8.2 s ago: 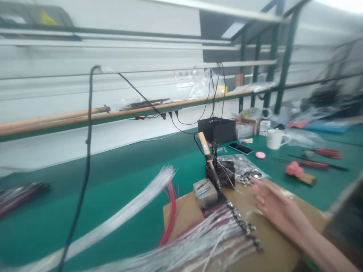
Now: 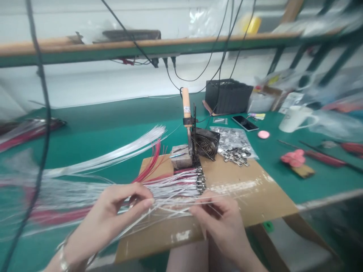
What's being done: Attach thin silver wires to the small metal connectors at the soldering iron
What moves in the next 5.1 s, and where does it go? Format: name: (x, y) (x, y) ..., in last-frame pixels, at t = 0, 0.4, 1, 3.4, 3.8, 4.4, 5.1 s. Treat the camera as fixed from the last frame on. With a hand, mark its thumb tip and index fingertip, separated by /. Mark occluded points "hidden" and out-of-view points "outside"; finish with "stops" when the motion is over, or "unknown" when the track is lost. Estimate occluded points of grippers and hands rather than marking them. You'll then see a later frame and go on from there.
small bunch of white wires: (149, 209) (156, 202) (156, 205) (148, 209) (146, 206) (145, 208) (144, 212)
short thin silver wire: hidden hidden hidden (229, 201) (221, 201) (218, 193) (215, 185)
right hand: (190, 210)/(196, 219) (201, 200)/(208, 212) (203, 198)/(209, 215) (213, 194)/(222, 213) (207, 198)/(214, 212) (205, 172)/(202, 175) (199, 185)/(198, 184)

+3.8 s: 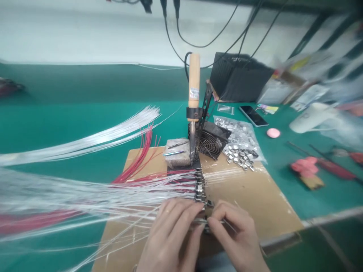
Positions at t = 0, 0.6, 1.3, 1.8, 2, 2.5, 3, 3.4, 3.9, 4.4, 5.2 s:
small bunch of white wires: (129, 230) (127, 230) (125, 240) (124, 241) (124, 242) (123, 240) (120, 245) stops
short thin silver wire: (227, 224) (225, 214) (222, 202) (221, 207) (222, 206) (225, 205) (222, 211) (222, 215) (220, 212) (223, 212) (223, 216)
left hand: (192, 225)/(204, 212) (186, 202)/(188, 210) (189, 196)/(190, 200) (189, 199)/(190, 204) (191, 198)/(190, 204) (194, 206)/(193, 215) (190, 202)/(187, 209) (189, 202)/(188, 209) (191, 207)/(193, 212) (190, 205)/(193, 206) (194, 210)/(191, 223)
right hand: (209, 217)/(217, 236) (208, 181)/(204, 184) (200, 200)/(200, 198) (195, 200)/(197, 204) (198, 200)/(199, 207) (205, 194)/(210, 208) (197, 209)/(198, 209) (199, 210)/(200, 216) (198, 207)/(202, 217) (201, 208)/(205, 218) (199, 212)/(202, 224)

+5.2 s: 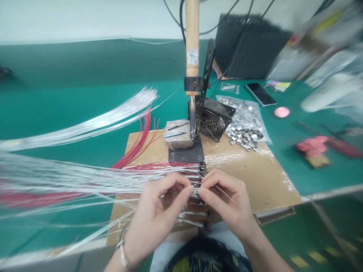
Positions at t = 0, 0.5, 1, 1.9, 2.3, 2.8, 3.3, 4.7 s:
small bunch of white wires: (125, 216) (126, 214) (126, 216) (134, 213) (131, 213) (130, 214) stops
short thin silver wire: (223, 192) (221, 191) (223, 189) (226, 192) (216, 177) (217, 177) (225, 185) (222, 179)
left hand: (194, 187)/(192, 198) (196, 183)/(195, 190) (196, 182)/(193, 190) (197, 184)/(195, 189) (196, 179)/(193, 187) (197, 183)/(195, 189) stops
right hand: (199, 188)/(203, 199) (197, 186)/(201, 196) (204, 181)/(201, 191) (201, 185)/(203, 194) (215, 171)/(204, 177) (210, 179)/(200, 179) (204, 180)/(200, 182) (200, 180)/(202, 187)

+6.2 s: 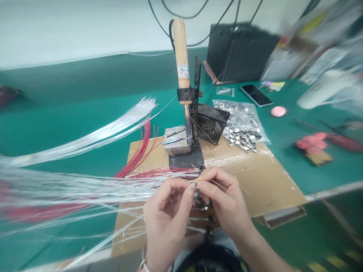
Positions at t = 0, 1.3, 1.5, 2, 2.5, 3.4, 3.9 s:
short thin silver wire: (217, 184) (219, 189) (221, 192) (221, 190) (220, 186) (219, 182) (218, 185)
left hand: (195, 187)/(195, 194) (192, 185)/(189, 188) (192, 184)/(189, 186) (198, 188)/(194, 190) (195, 187)/(192, 191) (196, 189)/(194, 194) (193, 188)/(191, 190)
right hand: (197, 182)/(199, 190) (195, 186)/(197, 192) (202, 185)/(198, 189) (206, 182)/(196, 185) (199, 186)/(197, 187) (199, 187)/(204, 194) (198, 184)/(198, 190)

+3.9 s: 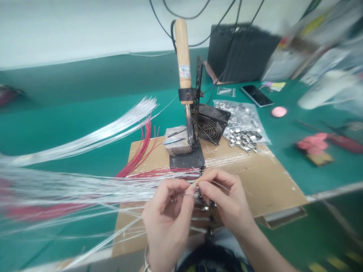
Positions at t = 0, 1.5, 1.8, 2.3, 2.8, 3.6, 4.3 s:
short thin silver wire: (219, 185) (218, 186) (219, 189) (220, 189) (220, 188) (214, 192) hidden
left hand: (194, 188)/(192, 190) (192, 184)/(188, 190) (190, 183)/(186, 189) (191, 183)/(188, 189) (188, 187)/(188, 189) (190, 186)/(188, 186) (186, 178)/(184, 177)
right hand: (199, 184)/(199, 190) (203, 177)/(193, 183) (208, 181)/(197, 182) (208, 181)/(196, 181) (198, 185)/(196, 189) (197, 184)/(195, 190) (250, 159)/(240, 155)

